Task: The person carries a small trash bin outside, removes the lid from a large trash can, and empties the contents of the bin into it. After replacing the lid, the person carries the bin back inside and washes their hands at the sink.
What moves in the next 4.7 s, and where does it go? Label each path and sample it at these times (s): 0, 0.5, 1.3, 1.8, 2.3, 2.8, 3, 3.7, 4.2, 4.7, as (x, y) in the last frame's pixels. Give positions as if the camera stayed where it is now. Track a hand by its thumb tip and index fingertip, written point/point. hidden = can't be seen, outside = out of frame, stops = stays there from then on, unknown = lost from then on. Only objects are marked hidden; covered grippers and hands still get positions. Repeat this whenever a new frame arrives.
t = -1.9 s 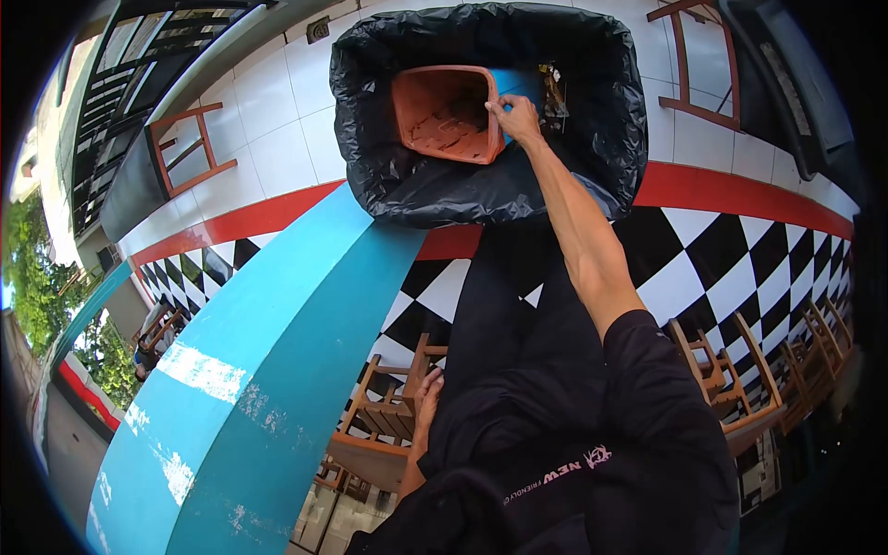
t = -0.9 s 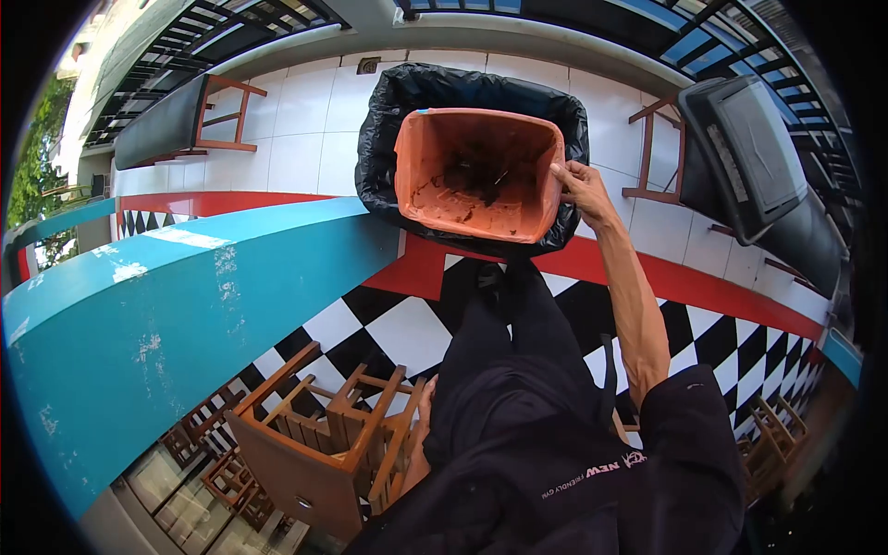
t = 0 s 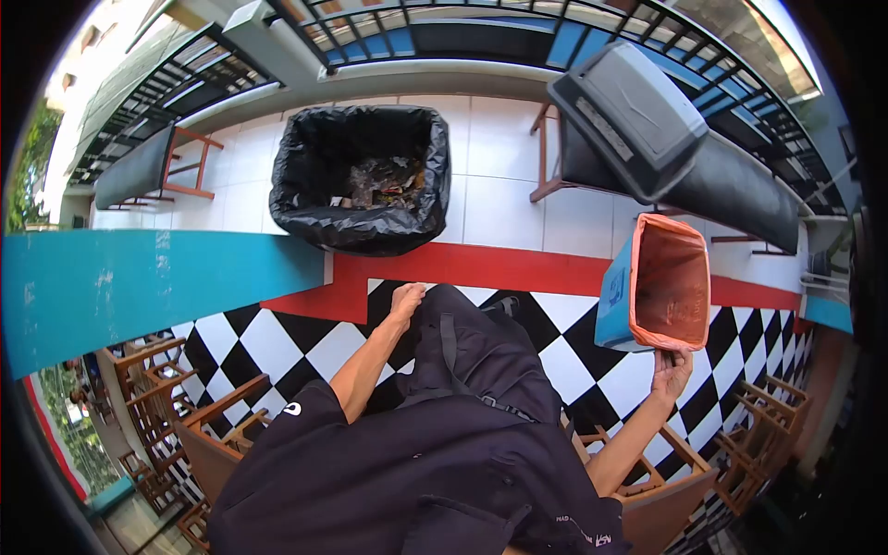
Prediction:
small blue bin with orange liner: (656, 284) (679, 372) (654, 380) (646, 367) (632, 384) (627, 383) (629, 381) (748, 376) (791, 368) (802, 389)
gray swing-top trash can lid: (629, 118) (629, 118) (598, 98) (351, 110) (354, 154) (357, 158) (360, 157) hidden hidden hidden
left hand: (422, 287)/(423, 289) (656, 197)/(653, 182) (623, 145)/(614, 127) (402, 149)/(385, 136) (399, 167)/(379, 166) (422, 177)/(400, 179) (421, 182)/(394, 180) (687, 272)/(676, 252) (793, 360)/(798, 357) (801, 374)/(802, 378)
right hand: (687, 346)/(675, 341) (693, 401)/(684, 399) (668, 416)/(671, 412) (681, 402)/(675, 401) (671, 416)/(667, 411) (660, 425)/(653, 418) (667, 421)/(659, 416) (754, 419)/(745, 392) (795, 399)/(788, 378) (802, 416)/(799, 400)

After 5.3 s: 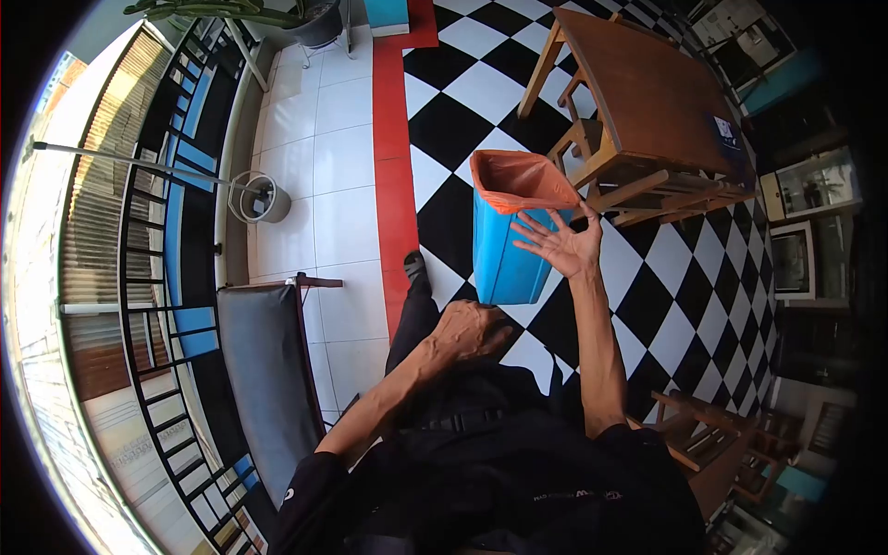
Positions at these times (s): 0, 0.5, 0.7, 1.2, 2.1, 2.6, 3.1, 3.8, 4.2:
small blue bin with orange liner: (519, 222) (456, 2) outside outside outside outside outside outside outside
left hand: (504, 331)/(495, 319) (349, 114)/(350, 120) (354, 59)/(353, 67) (416, 54)/(413, 63) outside outside outside outside outside
right hand: (588, 204)/(545, 201) outside outside outside outside outside outside outside outside

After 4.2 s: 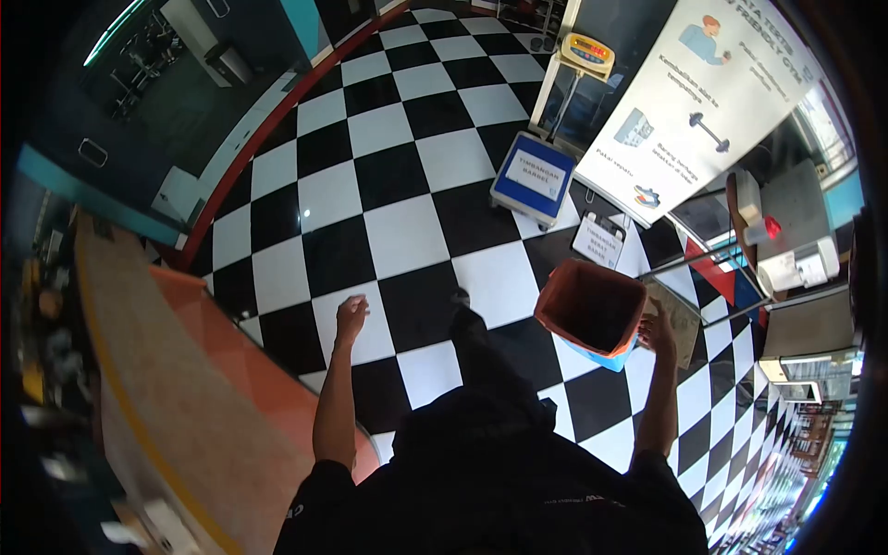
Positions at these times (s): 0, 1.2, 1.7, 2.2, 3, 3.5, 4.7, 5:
small blue bin with orange liner: (592, 312) (501, 19) (562, 17) (619, 25) (670, 49) (685, 67) (698, 74) (698, 74)
left hand: (364, 303)/(366, 301) (366, 51)/(365, 56) (454, 36)/(452, 38) outside outside outside outside outside
right hand: (654, 300)/(642, 320) outside/(526, 9) (575, 1)/(583, 13) (631, 17)/(636, 28) (679, 48)/(682, 52) (693, 67)/(694, 73) (692, 71)/(695, 75) (679, 75)/(680, 78)

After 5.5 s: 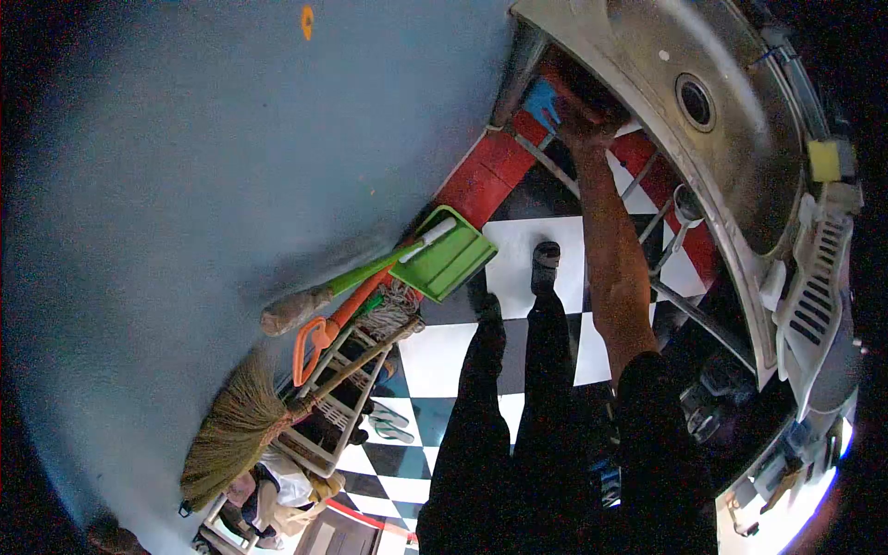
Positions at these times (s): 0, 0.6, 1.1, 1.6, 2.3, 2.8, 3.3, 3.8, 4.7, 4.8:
small blue bin with orange liner: (555, 100) (638, 128) hidden hidden hidden hidden hidden hidden hidden hidden
right hand: (600, 126)/(575, 117) (800, 184)/(792, 178) (798, 80)/(804, 87) (696, 78)/(696, 79) (776, 82)/(758, 57) (773, 88)/(759, 83) (764, 81)/(760, 78) unknown

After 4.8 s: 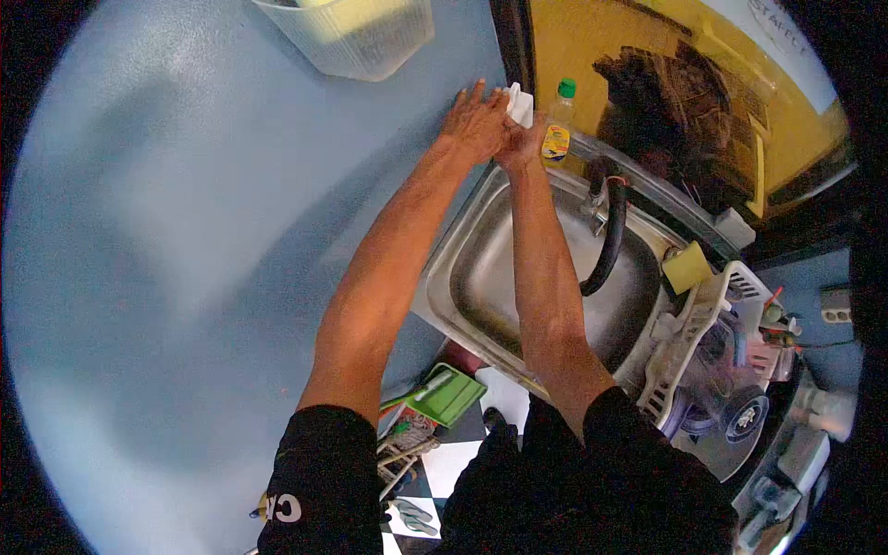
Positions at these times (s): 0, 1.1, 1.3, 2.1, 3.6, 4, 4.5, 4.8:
left hand: (508, 135)/(502, 98) (503, 167)/(470, 146) (478, 283)/(496, 277) (542, 259)/(560, 249) (556, 274)/(560, 263) (556, 245)/(563, 246) (576, 269)/(571, 259) (547, 263)/(550, 253)
right hand: (548, 115)/(499, 106) (521, 176)/(477, 174) (463, 298)/(482, 289) (586, 261)/(569, 252) (563, 248)/(543, 247) (578, 270)/(558, 258) (588, 253)/(580, 245) (564, 270)/(555, 262)

